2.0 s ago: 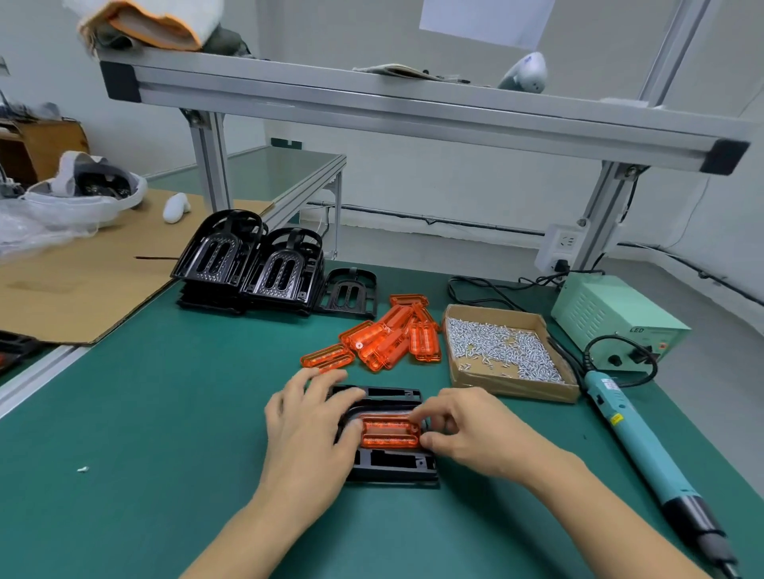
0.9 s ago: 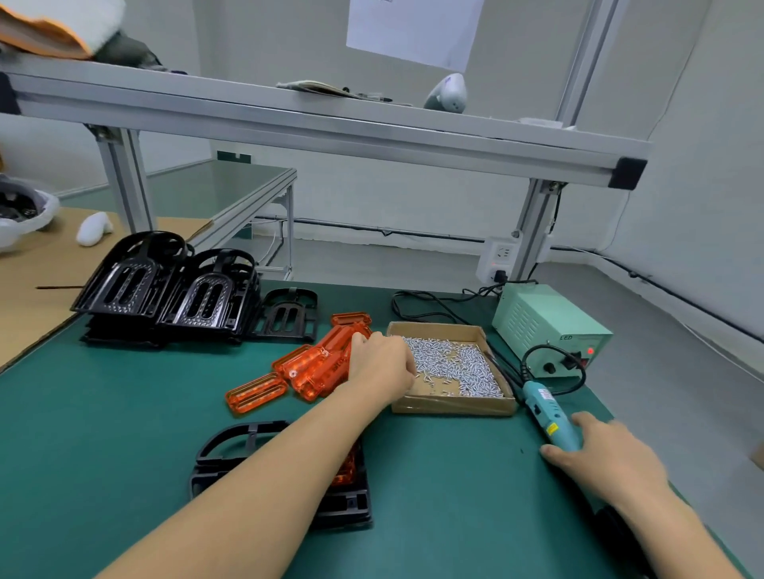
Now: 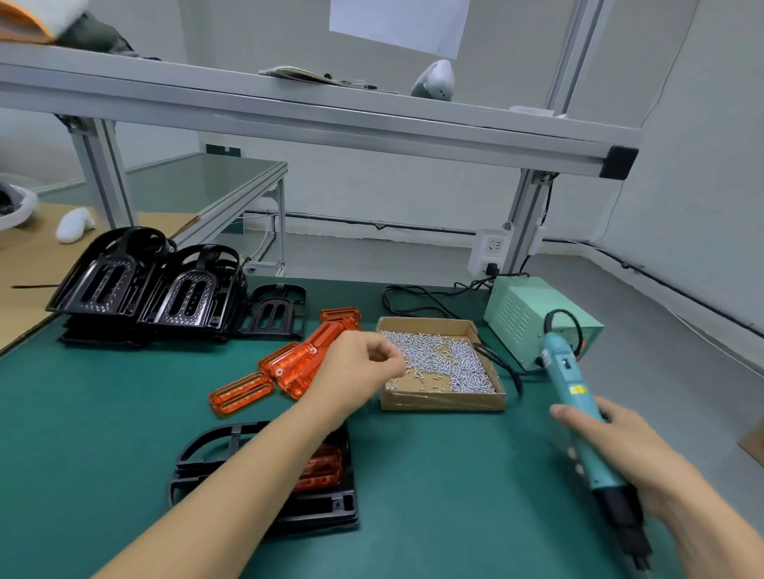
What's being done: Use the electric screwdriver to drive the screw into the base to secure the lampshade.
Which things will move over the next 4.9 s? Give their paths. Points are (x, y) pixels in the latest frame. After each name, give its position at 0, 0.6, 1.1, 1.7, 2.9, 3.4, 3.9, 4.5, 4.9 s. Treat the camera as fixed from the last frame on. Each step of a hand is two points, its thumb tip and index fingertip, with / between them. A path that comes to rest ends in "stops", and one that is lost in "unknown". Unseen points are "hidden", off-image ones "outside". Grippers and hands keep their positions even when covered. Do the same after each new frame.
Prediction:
teal electric screwdriver: (590, 436) (534, 331) (476, 325) (471, 330) (370, 338) (339, 338) (321, 339) (353, 338) (432, 323)
small silver screw: (400, 357) (350, 421) (337, 419) (338, 420) (315, 461) (312, 461) (307, 465) (316, 460) (332, 436)
left hand: (402, 366)/(404, 370) (355, 431)/(362, 414) (336, 429)/(347, 418) (337, 430)/(343, 420) (309, 466)/(341, 459) (310, 465)/(342, 457) (312, 465)/(344, 455) (311, 463)/(344, 460) (352, 448)/(347, 413)
right hand: (545, 413)/(555, 415) (506, 294)/(519, 292) (450, 289)/(471, 285) (439, 300)/(457, 292) (354, 329)/(367, 316) (329, 335)/(336, 323) (314, 341)/(322, 325) (339, 335)/(348, 321) (408, 304)/(424, 296)

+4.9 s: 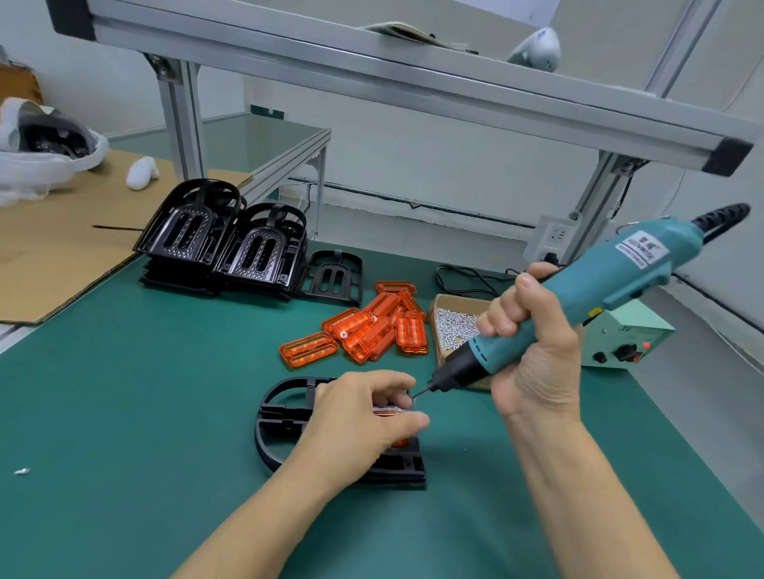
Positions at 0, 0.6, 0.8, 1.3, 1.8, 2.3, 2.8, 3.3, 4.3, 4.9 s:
teal electric screwdriver: (573, 298) (610, 299) (607, 299) (603, 290) (558, 300) (501, 298) (476, 296) (476, 297) (475, 301) (660, 338)
small silver screw: (408, 400) (420, 395) (419, 396) (420, 401) (418, 419) (406, 422) (399, 425) (400, 427) (397, 428) hidden
left hand: (429, 413)/(422, 381) (427, 401)/(439, 398) (427, 403)/(438, 405) (429, 401)/(431, 418) (376, 401)/(402, 385) (355, 427)/(411, 415) (360, 425)/(411, 414) (360, 425)/(412, 417) (355, 420)/(409, 419) (376, 419)/(418, 422)
right hand: (509, 281)/(529, 274) (545, 275)/(567, 267) (539, 276)/(563, 270) (531, 275)/(549, 265) (485, 294)/(501, 281) (436, 299)/(449, 285) (413, 303)/(424, 289) (414, 308)/(430, 293) (411, 323)/(420, 298) (577, 313)/(604, 307)

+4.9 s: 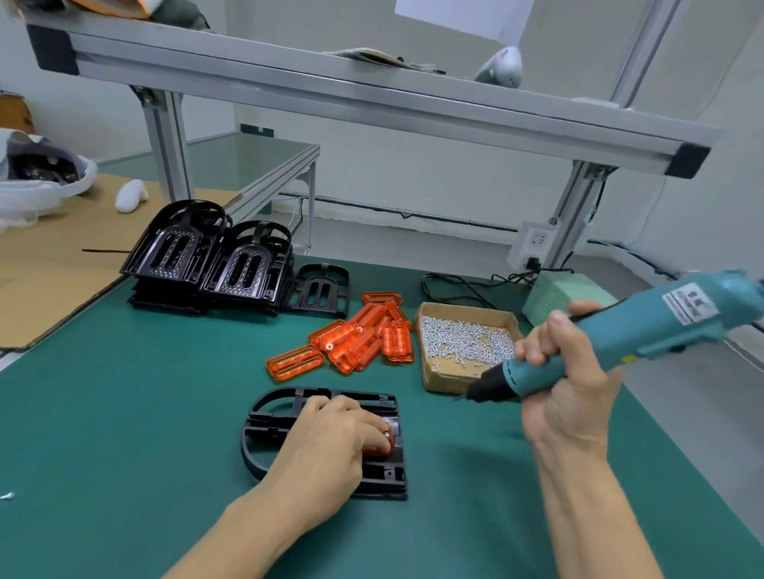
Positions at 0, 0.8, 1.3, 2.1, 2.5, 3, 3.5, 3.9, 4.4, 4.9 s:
teal electric screwdriver: (621, 337) (618, 378) (612, 379) (625, 375) (583, 328) (548, 320) (553, 322) (549, 323) (543, 324) (548, 328)
small silver screw: hidden hidden hidden (410, 352) (379, 382) (366, 384) stops
left hand: (361, 428)/(402, 429) (444, 349)/(438, 348) (434, 346)/(436, 347) (414, 357)/(413, 356) (378, 389)/(383, 376) (363, 387)/(373, 382) (365, 391)/(372, 384) (366, 392)/(373, 388) (366, 398)/(374, 392) (364, 393)/(373, 385)
right hand: (544, 316)/(568, 309) (556, 354)/(575, 346) (551, 358)/(572, 350) (559, 349)/(582, 342) (540, 298)/(563, 291) (504, 290)/(527, 278) (506, 292)/(526, 281) (490, 300)/(507, 286) (481, 304)/(500, 291) (489, 302)/(509, 289)

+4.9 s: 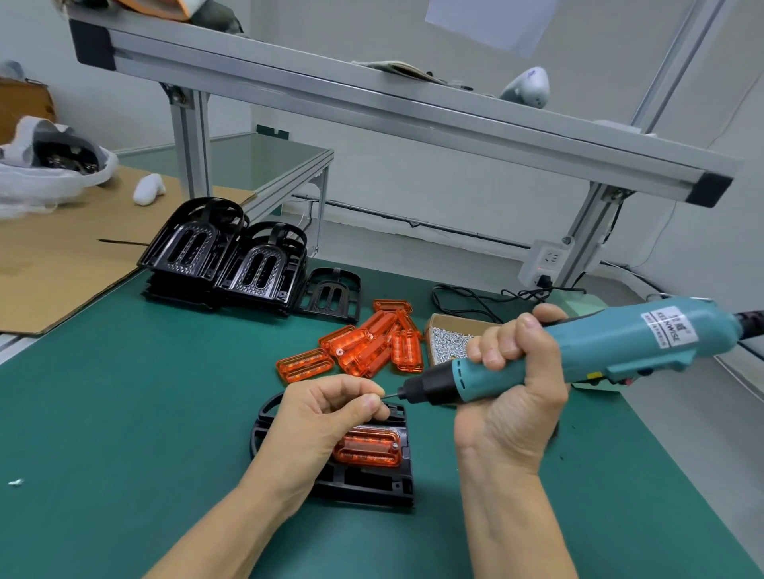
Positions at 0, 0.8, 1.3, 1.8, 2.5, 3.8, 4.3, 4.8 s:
teal electric screwdriver: (573, 350) (428, 331) (362, 336) (321, 328) (337, 328) (646, 327) (652, 444) (644, 490)
small silver screw: (383, 398) (347, 431) (328, 435) (322, 436) (328, 438) hidden hidden hidden
left hand: (379, 402)/(388, 394) (319, 397)/(335, 386) (319, 401)/(335, 388) (319, 404)/(335, 390) (323, 407)/(336, 391) (318, 407)/(335, 394) (322, 416)/(341, 407) (322, 415)/(342, 404)
right hand: (512, 319)/(534, 308) (410, 316)/(426, 302) (366, 319)/(378, 306) (334, 322)/(342, 306) (336, 323)/(349, 304) (606, 291)/(638, 294) (601, 390)/(614, 409) (593, 431)/(629, 468)

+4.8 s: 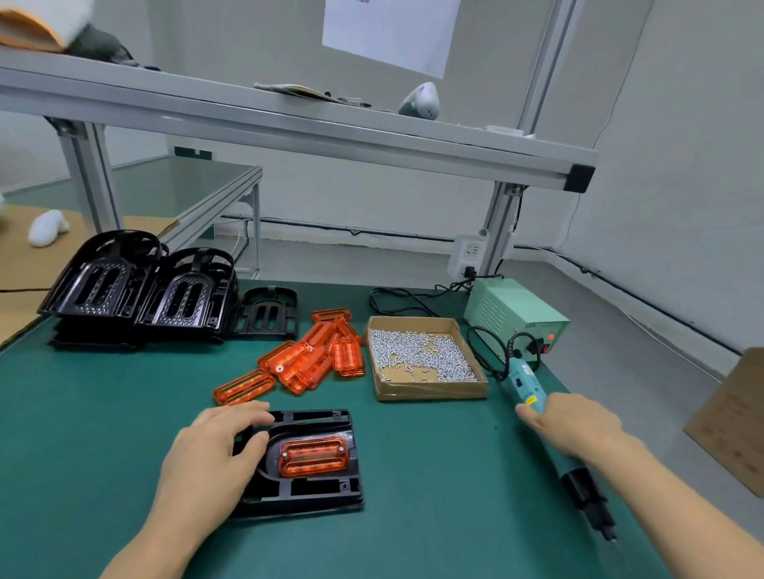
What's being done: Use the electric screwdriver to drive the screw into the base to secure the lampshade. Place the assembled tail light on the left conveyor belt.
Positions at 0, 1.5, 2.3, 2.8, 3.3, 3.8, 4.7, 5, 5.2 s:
black plastic base: (284, 463) (287, 464) (266, 440) (58, 434) outside outside outside outside outside
orange lampshade: (314, 456) (314, 457) (278, 445) (44, 450) outside outside outside outside outside
teal electric screwdriver: (556, 439) (489, 389) stops
left hand: (264, 434)/(281, 419) (261, 481)/(250, 417) (195, 467)/(171, 400) (55, 451)/outside outside outside outside outside outside
right hand: (518, 399)/(550, 424) (312, 414)/(298, 375) (282, 409)/(276, 388) (56, 400)/(64, 376) outside outside outside outside outside

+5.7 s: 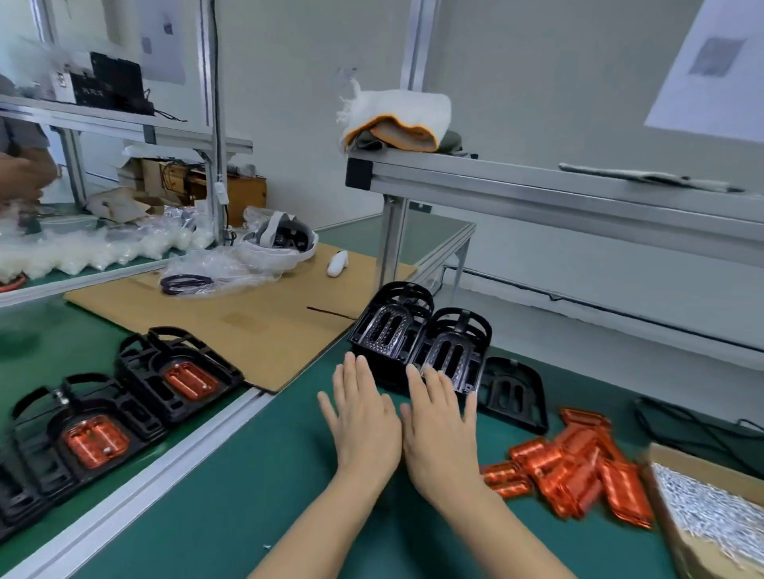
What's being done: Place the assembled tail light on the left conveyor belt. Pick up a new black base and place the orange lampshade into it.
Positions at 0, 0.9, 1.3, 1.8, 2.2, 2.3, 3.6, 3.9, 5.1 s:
black plastic base: (513, 393) (513, 393) (514, 391) (555, 381) (601, 414) (602, 452) outside outside outside
orange lampshade: (625, 492) (625, 492) (625, 492) (625, 492) (625, 492) (626, 491) (635, 483) (634, 528) (639, 536)
left hand: (370, 386)/(346, 343) (513, 467)/(499, 420) (515, 467)/(502, 424) (520, 469)/(507, 426) (542, 438)/(507, 388) (538, 430)/(504, 387) (511, 496)/(515, 487) (599, 523)/(609, 493) (643, 518)/(673, 509)
right hand: (408, 395)/(415, 353) (537, 422)/(535, 426) (540, 417)/(528, 414) (595, 404)/(583, 387) (678, 485)/(668, 459) (702, 539)/(671, 501) (656, 518)/(656, 502) (702, 569)/(676, 555) outside/(676, 565)

